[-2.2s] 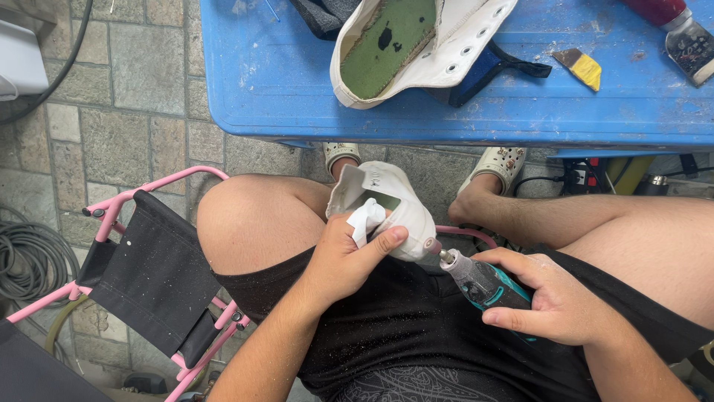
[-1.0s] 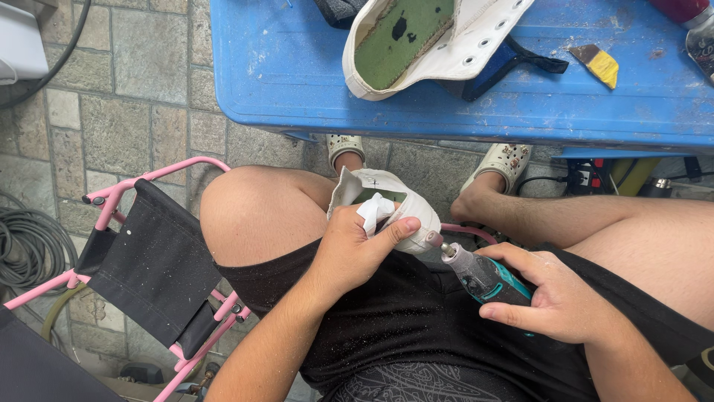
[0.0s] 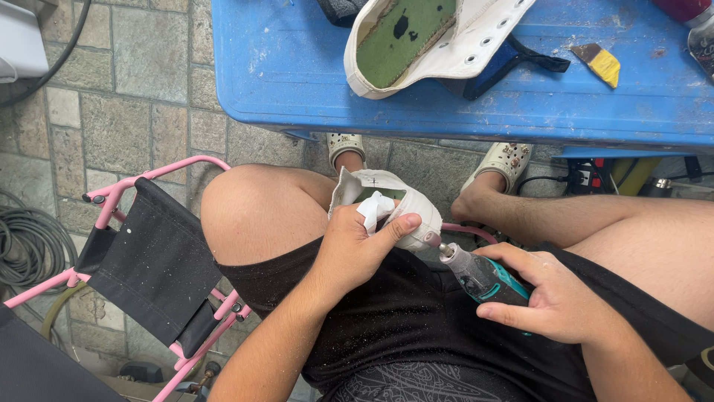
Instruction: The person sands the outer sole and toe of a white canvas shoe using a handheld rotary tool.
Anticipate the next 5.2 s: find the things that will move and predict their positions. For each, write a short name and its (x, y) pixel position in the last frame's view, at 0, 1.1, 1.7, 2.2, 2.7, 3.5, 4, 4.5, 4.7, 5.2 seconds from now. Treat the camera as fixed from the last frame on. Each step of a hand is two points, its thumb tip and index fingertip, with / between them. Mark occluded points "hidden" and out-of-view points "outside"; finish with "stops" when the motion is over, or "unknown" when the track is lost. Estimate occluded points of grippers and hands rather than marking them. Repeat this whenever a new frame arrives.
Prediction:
white canvas shoe: (396, 210) (398, 211) (398, 213) (400, 213) (399, 211) (402, 213) (412, 203) (408, 204) (403, 204) (400, 206)
teal and black rotary tool: (491, 284) (493, 283) (490, 288) (489, 290) (494, 282) (495, 278) (527, 278) (524, 285) (507, 288) (498, 284)
left hand: (414, 221)/(416, 218) (414, 221)/(416, 216) (410, 215)/(417, 213) (409, 214)/(416, 212) (407, 214)/(414, 210) (413, 220)/(418, 216) (432, 235)/(430, 203) (439, 214)/(427, 215) (434, 218)/(428, 215) (432, 224)/(425, 221)
right hand: (478, 316)/(465, 267) (483, 313)/(472, 265) (482, 319)/(467, 267) (480, 322)/(467, 271) (482, 315)/(469, 263) (484, 308)/(476, 258) (518, 309)/(505, 254) (516, 319)/(498, 264) (504, 324)/(483, 266) (494, 321)/(477, 264)

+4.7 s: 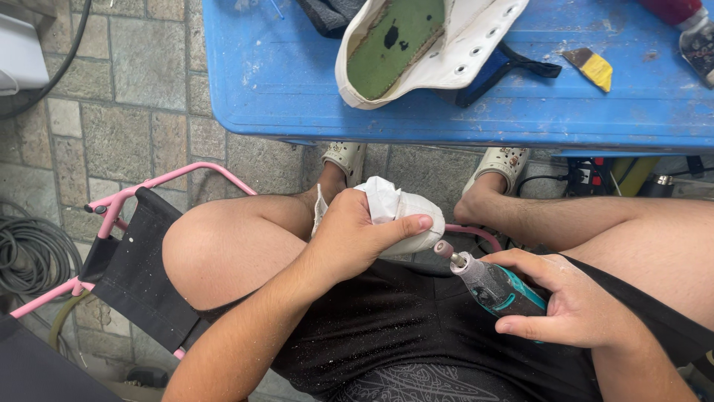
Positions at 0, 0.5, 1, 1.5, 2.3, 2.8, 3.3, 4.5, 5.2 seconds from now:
white canvas shoe: (395, 211) (392, 213) (395, 213) (396, 212) (398, 210) (398, 205) (400, 198) (377, 273) (374, 277)
teal and black rotary tool: (502, 293) (494, 289) (493, 289) (491, 292) (498, 287) (493, 292) (527, 291) (525, 282) (517, 280)
left hand: (426, 225)/(421, 221) (424, 232)/(418, 227) (426, 232)/(421, 224) (426, 229)/(419, 221) (424, 225)/(419, 215) (423, 218)/(421, 210) (418, 245)/(424, 200) (421, 248)/(403, 241) (416, 233)/(420, 237)
right hand: (500, 329)/(478, 271) (490, 326)/(472, 269) (489, 326)/(470, 270) (491, 328)/(470, 272) (492, 324)/(474, 267) (491, 327)/(472, 270) (534, 332)/(504, 267) (523, 314)/(501, 260) (513, 314)/(490, 262)

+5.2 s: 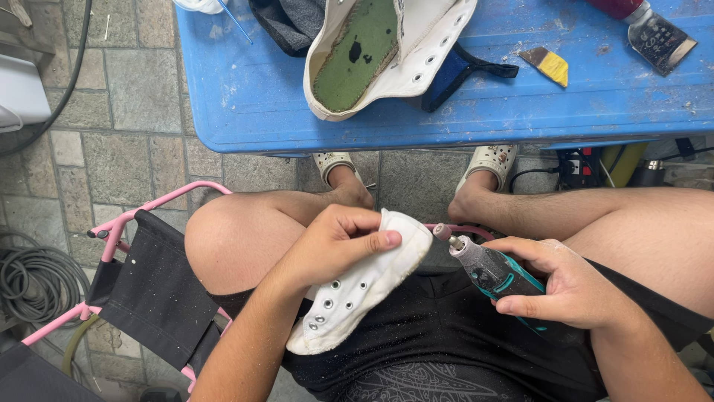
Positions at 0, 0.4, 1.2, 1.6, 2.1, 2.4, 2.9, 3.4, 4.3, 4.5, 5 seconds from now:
teal and black rotary tool: (502, 278) (502, 286) (506, 289) (504, 284) (498, 289) (495, 291) (498, 283) (494, 288) (485, 288) stops
left hand: (396, 238)/(403, 241) (410, 254)/(386, 263) (404, 251)/(377, 260) (407, 254)/(383, 262) (407, 254)/(383, 263) (407, 252)/(382, 261) (406, 252)/(381, 261) (406, 251)/(381, 258) (402, 240)/(387, 257) stops
right hand: (500, 311)/(475, 261) (503, 320)/(475, 266) (509, 320)/(475, 270) (506, 315)/(476, 263) (498, 320)/(470, 266) (496, 321)/(467, 269) (498, 316)/(470, 265) (493, 318)/(465, 265) (482, 321)/(457, 268) (479, 322)/(456, 270) (479, 316)/(459, 264)

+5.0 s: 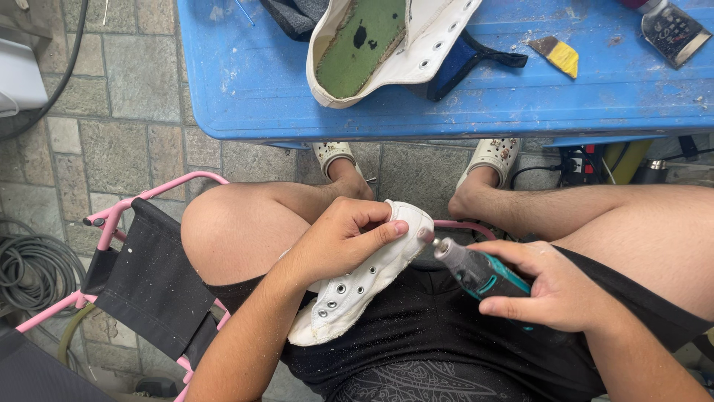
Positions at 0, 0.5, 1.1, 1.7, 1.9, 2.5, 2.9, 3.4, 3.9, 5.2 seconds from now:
left hand: (405, 227)/(389, 246) (406, 225)/(388, 244) (405, 226)/(392, 243) (395, 219)/(404, 230) (395, 217)/(403, 228) (394, 217)/(402, 231) (395, 217)/(401, 232) (397, 219)/(403, 234) stops

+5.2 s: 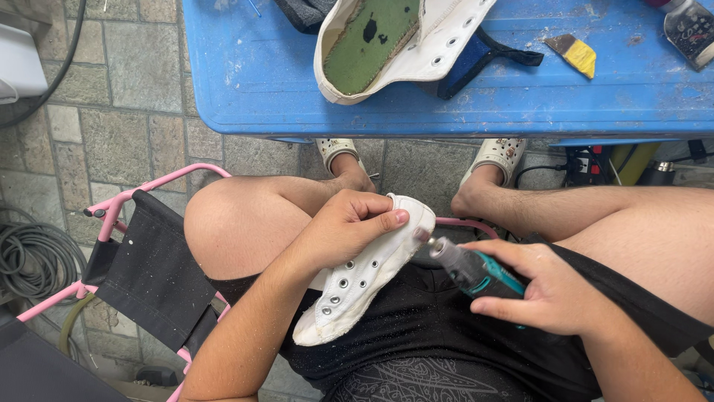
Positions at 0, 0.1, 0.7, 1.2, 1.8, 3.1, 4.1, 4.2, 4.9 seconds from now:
right hand: (475, 311)/(457, 255) (481, 302)/(468, 248) (476, 308)/(461, 252) (480, 307)/(463, 249) (468, 316)/(450, 256) (461, 315)/(450, 259) (465, 313)/(450, 258) (469, 307)/(453, 251) (468, 308)/(453, 250)

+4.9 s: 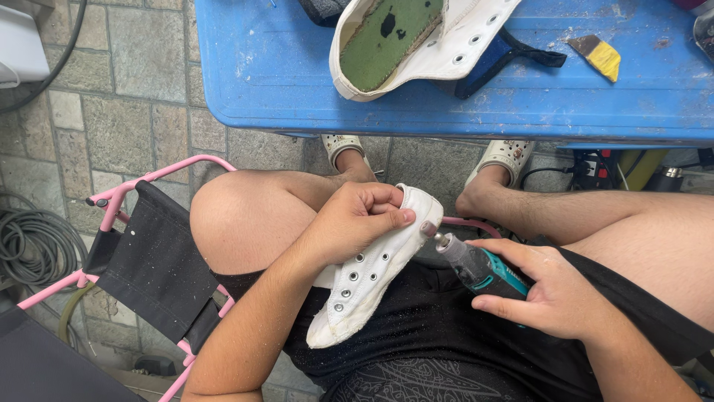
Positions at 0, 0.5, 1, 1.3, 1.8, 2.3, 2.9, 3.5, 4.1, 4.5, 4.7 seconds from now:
white canvas shoe: (375, 265) (375, 263) (399, 238) (415, 231) (405, 260) (419, 270) (408, 250) (420, 258) stops
teal and black rotary tool: (488, 274) (475, 287) (498, 283) (503, 280) (520, 278) (518, 281) (515, 296) (510, 289) (512, 281) (509, 284) (505, 288)
left hand: (413, 217)/(409, 220) (411, 214)/(408, 217) (406, 244)/(413, 183) (411, 245)/(424, 216) (396, 253)/(398, 242) (423, 288)/(430, 242) (409, 252)/(421, 210) (424, 242)/(433, 230) (424, 243)/(434, 231) (424, 241)/(433, 227) (423, 240)/(430, 224)
right hand: (475, 308)/(460, 249) (465, 319)/(449, 260) (491, 318)/(473, 260) (496, 316)/(482, 257) (521, 311)/(499, 253) (519, 316)/(492, 260) (514, 334)/(490, 272) (509, 328)/(487, 262) (502, 321)/(483, 255) (501, 324)/(479, 262) (498, 326)/(477, 266)

